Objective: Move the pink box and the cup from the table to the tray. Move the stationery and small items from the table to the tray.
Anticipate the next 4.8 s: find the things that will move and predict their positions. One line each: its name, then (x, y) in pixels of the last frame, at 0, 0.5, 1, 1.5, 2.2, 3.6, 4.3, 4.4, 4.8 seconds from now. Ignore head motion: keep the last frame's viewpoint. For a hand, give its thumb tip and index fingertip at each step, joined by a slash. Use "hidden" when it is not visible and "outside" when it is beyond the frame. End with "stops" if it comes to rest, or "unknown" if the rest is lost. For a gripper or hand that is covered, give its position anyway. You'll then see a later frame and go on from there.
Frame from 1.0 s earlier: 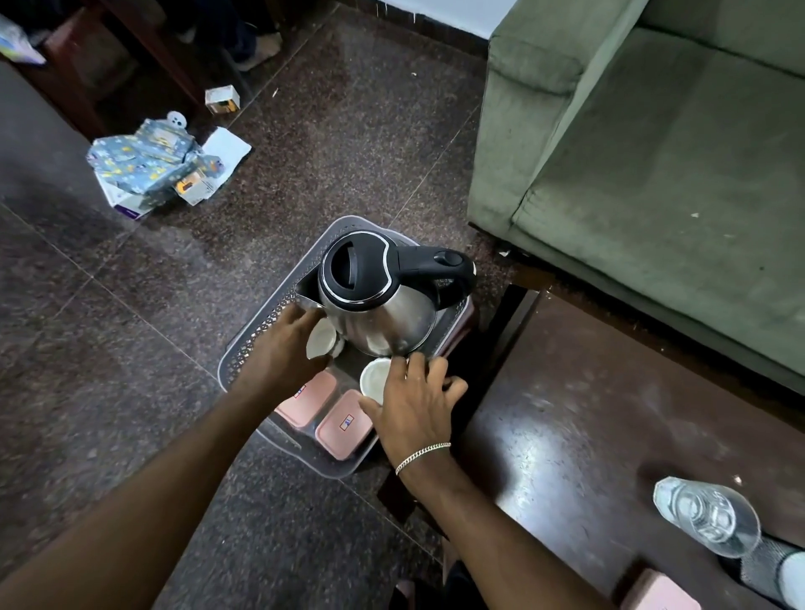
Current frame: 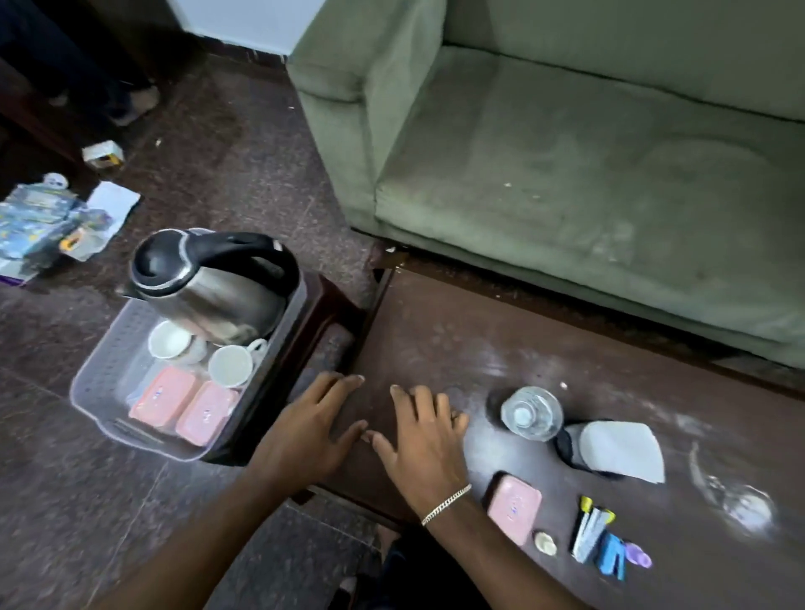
pink box: (513, 508) (516, 513) (518, 513) (495, 498) (184, 391) (133, 378) (126, 379) stops
bunch of white pens with yellow caps: (589, 528) hidden hidden hidden (248, 396) (179, 420) (197, 416) stops
left hand: (366, 423)/(362, 379) (503, 544)/(524, 474) (503, 538)/(535, 478) (481, 522)/(510, 459) (180, 437)/(190, 353) (114, 411)/(136, 343) (336, 443)/(343, 391) (409, 457)/(414, 407) (551, 548)/(559, 509)
right hand: (370, 438)/(397, 393) (554, 517)/(576, 489) (581, 525)/(590, 502) (586, 533)/(580, 499) (261, 398)/(259, 367) (188, 404)/(186, 389) (406, 432)/(407, 410) (462, 450)/(464, 431) (621, 530)/(619, 511)

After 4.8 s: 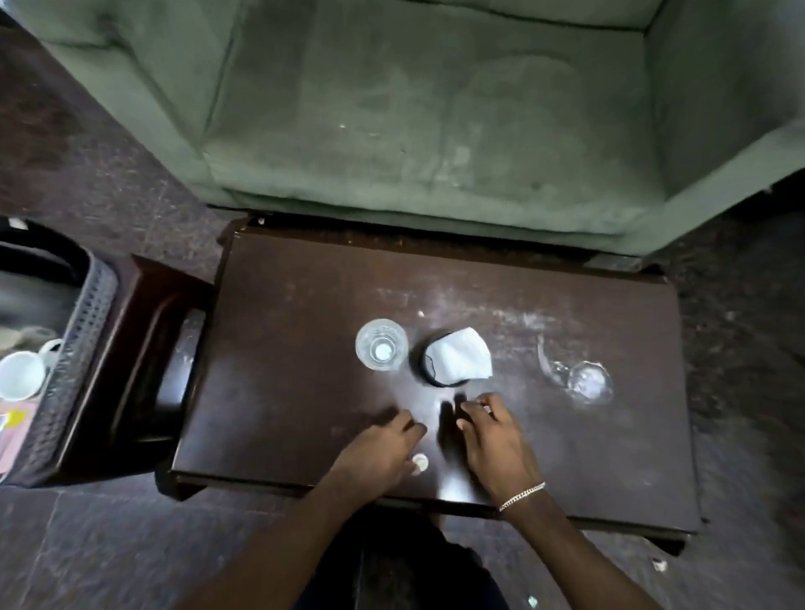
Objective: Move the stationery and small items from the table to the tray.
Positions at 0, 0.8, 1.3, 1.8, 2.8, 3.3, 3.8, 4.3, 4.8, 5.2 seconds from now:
small cream-capped bottle: (419, 463) (428, 452) (274, 399) outside outside stops
small purple bottle: (497, 447) (494, 445) (335, 394) outside outside outside stops
blue stapler: (477, 453) (477, 453) (477, 453) (477, 453) (477, 453) (477, 453) (477, 453) (475, 451) (475, 455) (412, 426)
left hand: (413, 463)/(420, 427) (425, 454)/(426, 441) (273, 406)/(274, 398) outside outside outside (258, 399)/(249, 370) (427, 439)/(434, 417) (466, 453)/(482, 439) (404, 430)/(410, 414)
right hand: (466, 428)/(464, 412) (498, 461)/(490, 438) (338, 403)/(331, 397) outside outside outside (278, 383)/(279, 358) (459, 462)/(476, 447) (473, 469)/(486, 450) (417, 436)/(419, 411)

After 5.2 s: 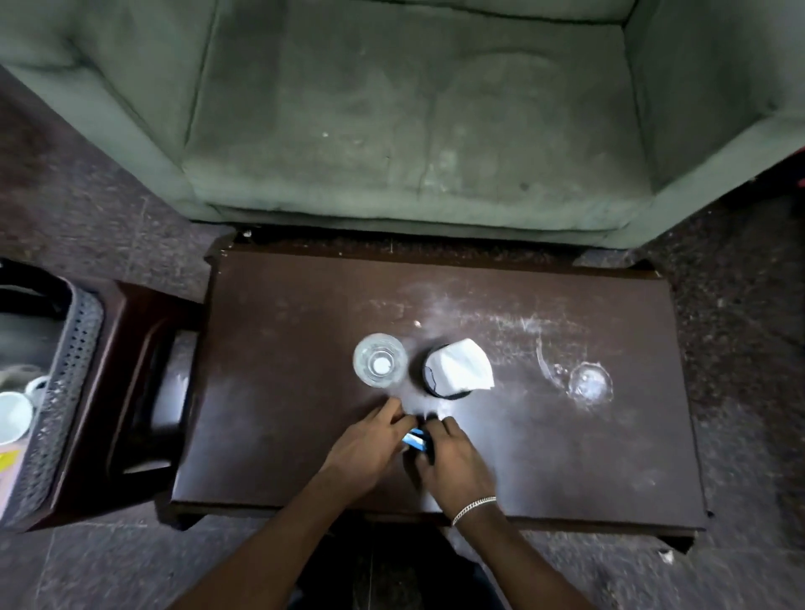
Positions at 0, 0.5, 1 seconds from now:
blue stapler: (415, 440) (156, 414) outside
left hand: (407, 446)/(413, 429) (172, 432)/(195, 395) outside
right hand: (421, 451)/(422, 424) (200, 422)/(189, 394) outside

